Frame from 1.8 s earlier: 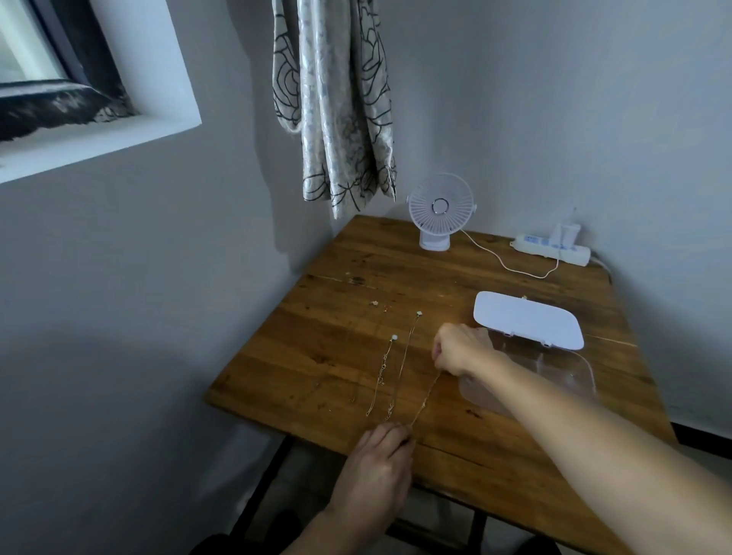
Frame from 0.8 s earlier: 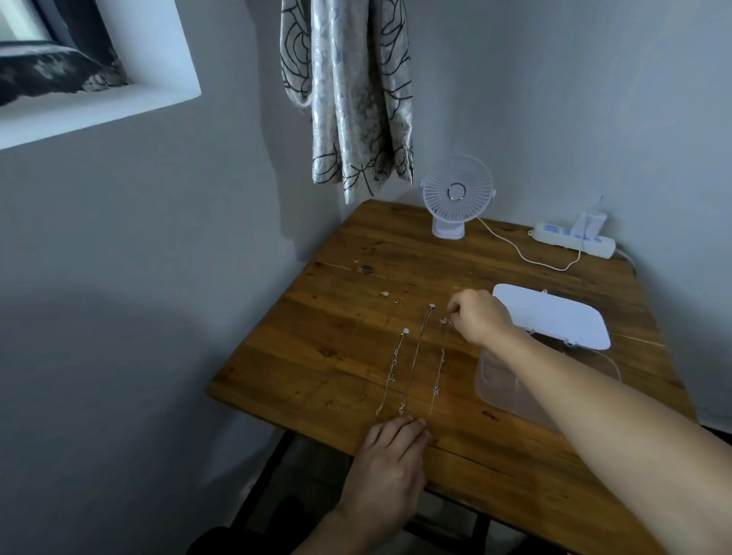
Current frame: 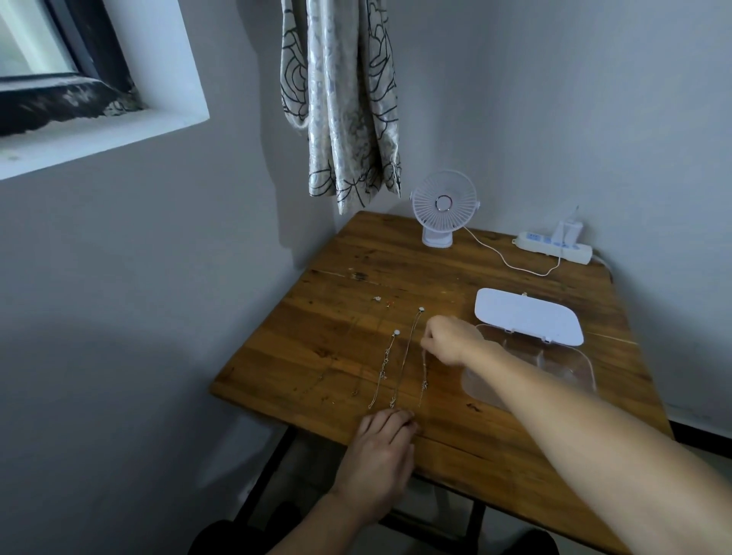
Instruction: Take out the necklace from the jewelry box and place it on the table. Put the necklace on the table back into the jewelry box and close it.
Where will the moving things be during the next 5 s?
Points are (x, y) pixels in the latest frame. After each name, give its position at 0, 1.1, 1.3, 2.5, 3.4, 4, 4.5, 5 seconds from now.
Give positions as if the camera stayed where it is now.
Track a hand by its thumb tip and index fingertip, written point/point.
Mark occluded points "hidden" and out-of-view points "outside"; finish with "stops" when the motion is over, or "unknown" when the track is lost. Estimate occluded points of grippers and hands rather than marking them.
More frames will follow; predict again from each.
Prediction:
silver chain necklace with small charms: (424, 375) (573, 359) (554, 380) stops
thin dark necklace with pendant: (357, 331) (357, 331) (357, 331) (357, 331) (396, 320) (493, 338) (479, 375) (479, 377)
left hand: (415, 445)/(422, 428) (502, 429)/(481, 367) (500, 430)/(480, 367) (345, 348)/(325, 336) (411, 257)/(413, 268) (513, 295)/(516, 302) (497, 342)/(500, 349) (498, 333)/(500, 340)
right hand: (420, 339)/(429, 345) (576, 332)/(570, 336) (568, 340)/(565, 342) (425, 417)/(421, 397) (493, 420)/(490, 419) (569, 436)/(590, 405) stops

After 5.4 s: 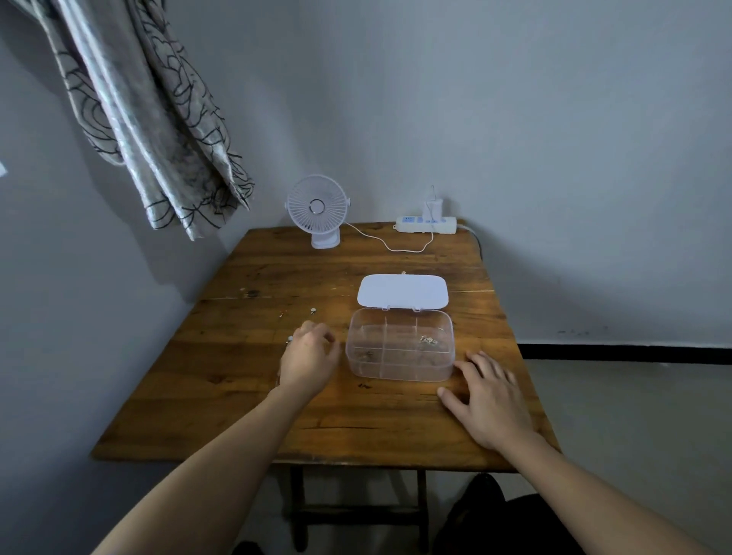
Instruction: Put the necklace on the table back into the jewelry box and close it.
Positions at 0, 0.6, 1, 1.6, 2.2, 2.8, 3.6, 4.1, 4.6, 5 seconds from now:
silver necklace with round white pendant: (280, 369) (279, 375) (312, 345) (405, 350) (403, 364) stops
thin gold necklace: (266, 351) (266, 351) (266, 351) (266, 351) (266, 351) (266, 351) (264, 343) (308, 337) (370, 303) (375, 322)
left hand: (337, 339)/(334, 337) (284, 370)/(276, 368) (311, 321)/(312, 330) (406, 335)/(407, 333) (345, 345)/(345, 341) (250, 370)/(243, 373) (261, 335)/(261, 344) (299, 284)/(307, 286) (371, 261)/(377, 260) (380, 303)/(379, 305)
right hand: (440, 386)/(455, 360) (438, 386)/(454, 360) (438, 386)/(454, 359) (439, 384)/(456, 358) (442, 389)/(454, 369) (313, 424)/(316, 396) (313, 418)/(320, 394) (393, 405)/(396, 403) (456, 386)/(463, 369) (458, 385)/(464, 369)

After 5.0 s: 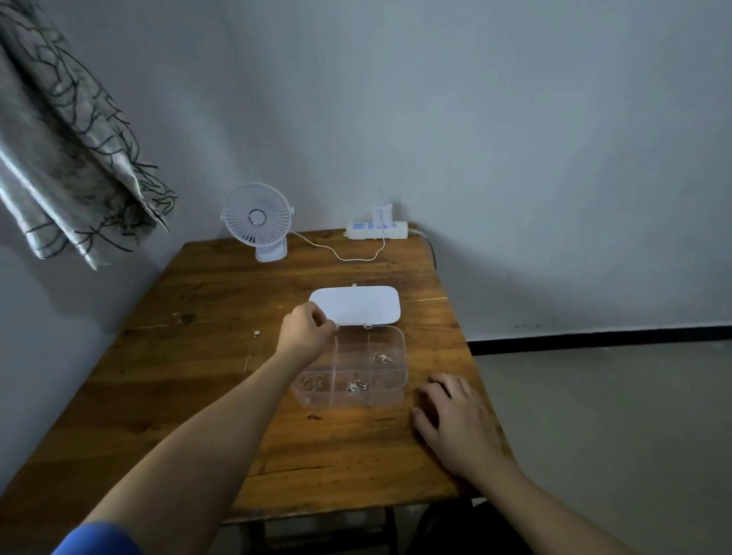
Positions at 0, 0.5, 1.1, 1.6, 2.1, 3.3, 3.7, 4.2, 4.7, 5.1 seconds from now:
thin gold necklace: (324, 343) (297, 337) (313, 350) stops
long smooth silver necklace: (248, 360) (248, 360) (248, 360) (248, 360) (248, 360) (280, 364) (451, 371) (430, 359) (421, 355) (422, 348)
left hand: (327, 323)/(326, 326) (305, 287)/(312, 292) (313, 322)/(313, 325) (216, 403)/(216, 398) (218, 449)/(207, 459) (289, 452)/(287, 452) (445, 462)/(453, 458) (449, 448)/(451, 447) (450, 440)/(441, 416) (452, 435)/(442, 392)
right hand: (413, 408)/(419, 387) (411, 407)/(418, 386) (413, 408)/(419, 389) (404, 419)/(409, 404) (236, 355)/(239, 353) (293, 275)/(285, 272) (448, 272)/(444, 271) (414, 295)/(418, 292) (410, 304)/(411, 301) (416, 298)/(416, 298)

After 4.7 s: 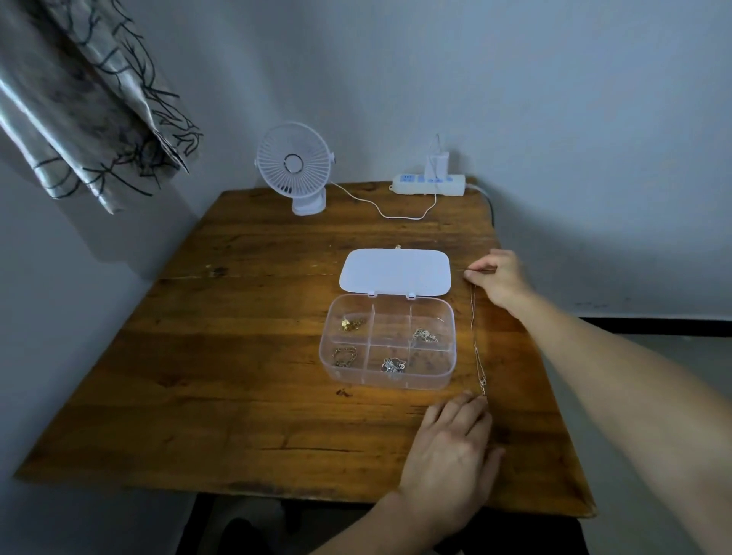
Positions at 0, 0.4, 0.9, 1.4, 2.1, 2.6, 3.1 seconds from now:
long smooth silver necklace: (475, 340) (478, 332) (484, 355) stops
clear jewelry box with white lid: (389, 330) (389, 330) (389, 330) (389, 330) (385, 334) (387, 347) (384, 351)
left hand: (503, 445)/(493, 414) (507, 441)/(496, 386) (496, 442)/(495, 409) (345, 375)/(342, 339) (307, 311)/(296, 296) (344, 343)/(315, 314) (351, 389)/(319, 339)
right hand: (462, 274)/(464, 270) (471, 268)/(470, 267) (484, 235)/(487, 241) (436, 263)/(447, 252) (456, 262)/(453, 252) (452, 369)/(447, 332) (412, 389)/(451, 335)

